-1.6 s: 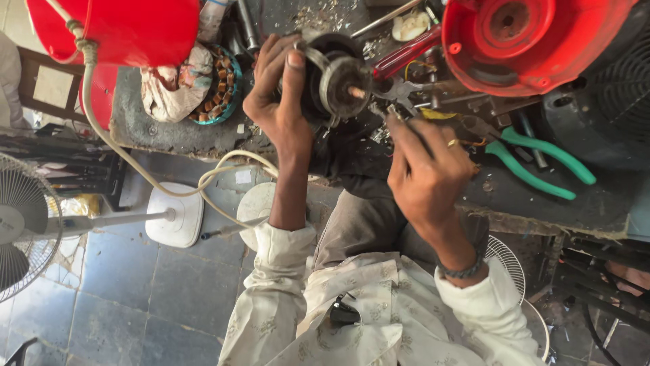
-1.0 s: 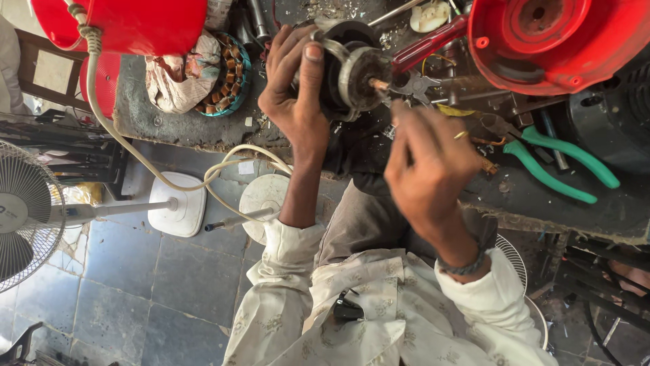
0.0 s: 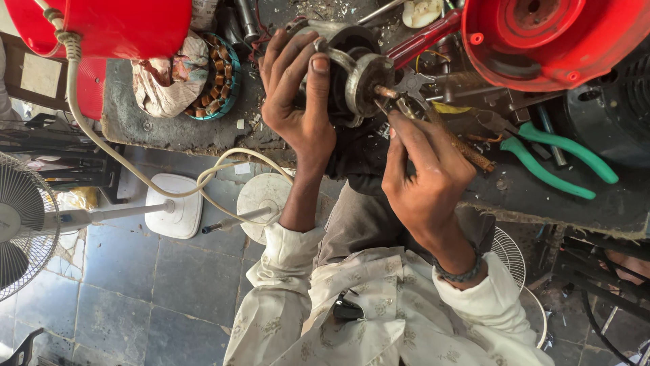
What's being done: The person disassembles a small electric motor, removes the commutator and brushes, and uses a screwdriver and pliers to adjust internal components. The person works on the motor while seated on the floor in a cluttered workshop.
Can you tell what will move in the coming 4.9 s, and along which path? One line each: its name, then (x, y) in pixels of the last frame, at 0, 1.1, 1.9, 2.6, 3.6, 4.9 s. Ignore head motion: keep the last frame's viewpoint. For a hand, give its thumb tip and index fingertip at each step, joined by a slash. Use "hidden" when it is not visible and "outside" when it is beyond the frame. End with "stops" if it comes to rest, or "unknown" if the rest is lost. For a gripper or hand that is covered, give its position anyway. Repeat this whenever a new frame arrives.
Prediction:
small metal electric motor: (343, 73) (344, 78) (347, 79) (348, 84) (351, 86) (354, 92)
thin metal pin: (382, 108) (383, 120) hidden hidden (394, 125) hidden
left hand: (322, 61)/(320, 43) (331, 70)/(329, 52) (340, 79)/(338, 61) (346, 82)/(343, 66) (355, 86)/(352, 70) (358, 109)/(358, 90)
right hand: (401, 132)/(396, 116) (400, 133)/(397, 119) (423, 121)/(415, 113) (414, 134)/(412, 126) (411, 145)/(404, 124) (429, 132)/(422, 129)

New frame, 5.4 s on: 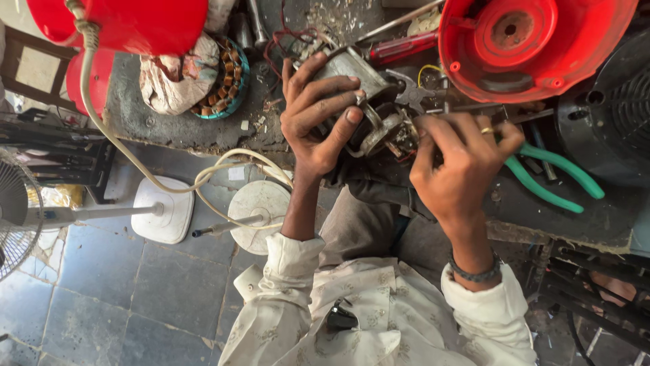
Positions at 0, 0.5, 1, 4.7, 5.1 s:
left hand: (359, 110)/(359, 94) (360, 112)/(360, 96) (337, 108)/(347, 92) unknown
right hand: (433, 130)/(423, 127) (417, 146)/(412, 146) (428, 141)/(423, 136) (363, 185)/(363, 171) (370, 177)/(370, 164)

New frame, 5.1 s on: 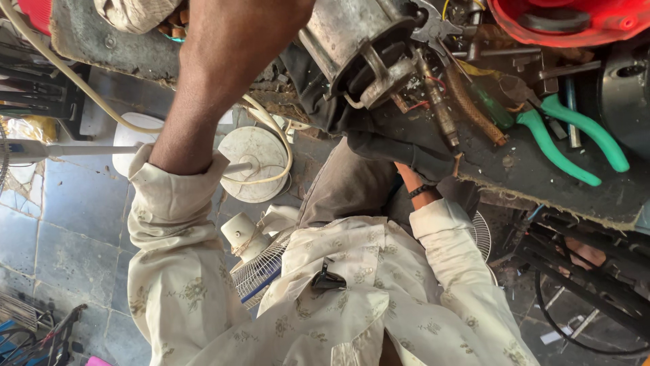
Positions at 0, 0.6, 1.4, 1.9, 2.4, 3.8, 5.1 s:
right hand: (370, 134)/(372, 120) (381, 145)/(381, 138) (412, 136)/(417, 134) (411, 139)/(417, 136) (414, 140)/(419, 137) (418, 139)/(423, 137) (420, 140)/(425, 139)

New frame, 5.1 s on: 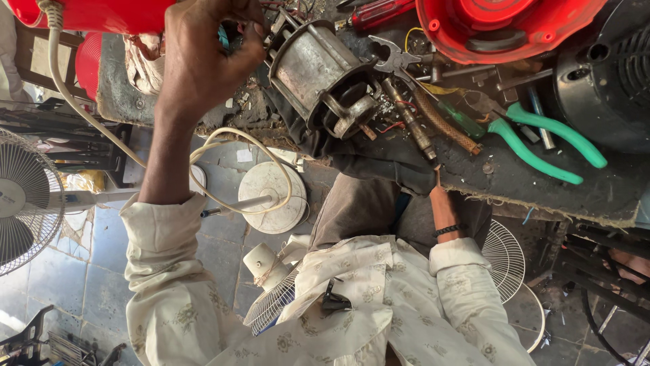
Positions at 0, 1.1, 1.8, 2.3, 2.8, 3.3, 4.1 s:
small metal electric motor: (320, 73) (317, 84) (308, 76) (314, 74) (332, 73) (266, 32) (311, 54)
left hand: (240, 28)/(253, 22) (265, 41)/(268, 31) (264, 29)/(262, 12) (263, 71)/(268, 16) (295, 94)/(344, 27) (290, 88)/(246, 7) (312, 78)/(314, 56)
right hand: (422, 160)/(427, 159) (414, 161)/(421, 158) (257, 25)/(259, 5) outside outside (451, 87)/(453, 54) (325, 119)/(364, 62)

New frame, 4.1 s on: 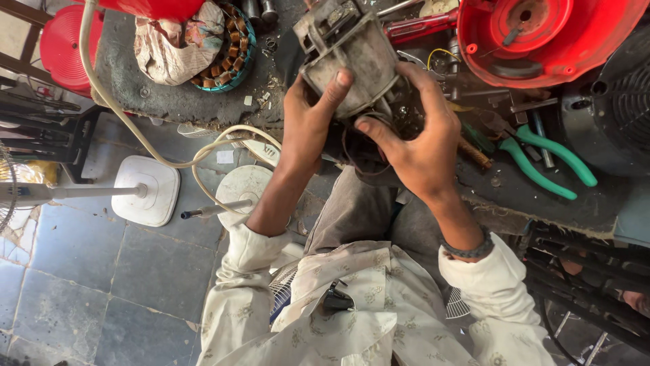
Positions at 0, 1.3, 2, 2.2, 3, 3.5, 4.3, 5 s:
small metal electric motor: (347, 61) (355, 48) (355, 47) (355, 42) (351, 38) (348, 41) stops
left hand: (349, 83)/(339, 64) (352, 54)/(367, 36) (351, 52)/(369, 33) (360, 60)/(376, 36) (371, 73)/(390, 51) (365, 73)/(382, 50) stops
right hand: (358, 123)/(400, 74) (383, 88)/(389, 73) (383, 90)/(389, 76) (384, 85)/(390, 65) (390, 74)/(390, 74) (380, 78)/(383, 66) (539, 58)/(544, 45) (380, 99)/(386, 84)

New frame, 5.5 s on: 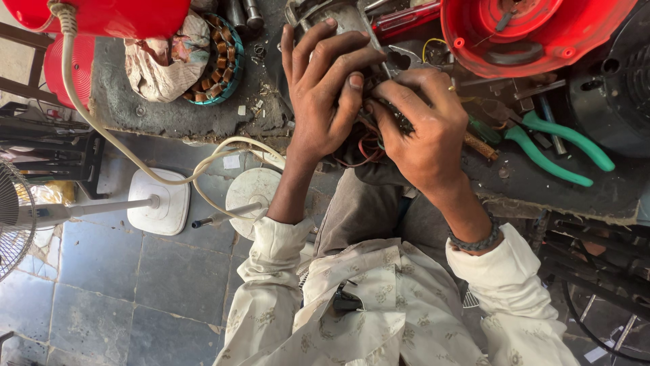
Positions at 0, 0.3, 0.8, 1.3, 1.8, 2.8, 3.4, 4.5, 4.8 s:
small metal electric motor: (337, 46) (339, 45) (343, 44) (346, 61) (349, 66) (363, 31) outside (281, 42) (366, 56)
black cloth rag: (376, 173) (376, 173) (376, 173) (376, 173) (376, 173) (376, 173) (366, 133) (388, 156) (388, 156)
left hand: (357, 75)/(377, 53) (358, 73)/(379, 51) (360, 77)/(378, 46) (361, 128)/(378, 98) (351, 109)/(333, 79) (363, 75)/outside (290, 24)/outside (325, 90)/(141, 76) (362, 93)/(346, 85)
right hand: (372, 98)/(379, 87) (377, 101)/(383, 85) (391, 93)/(391, 79) (394, 130)/(395, 119) (394, 133)/(393, 122) (408, 121)/(421, 101) (355, 149)/(372, 119) (408, 132)/(420, 102) (424, 131)/(433, 111)

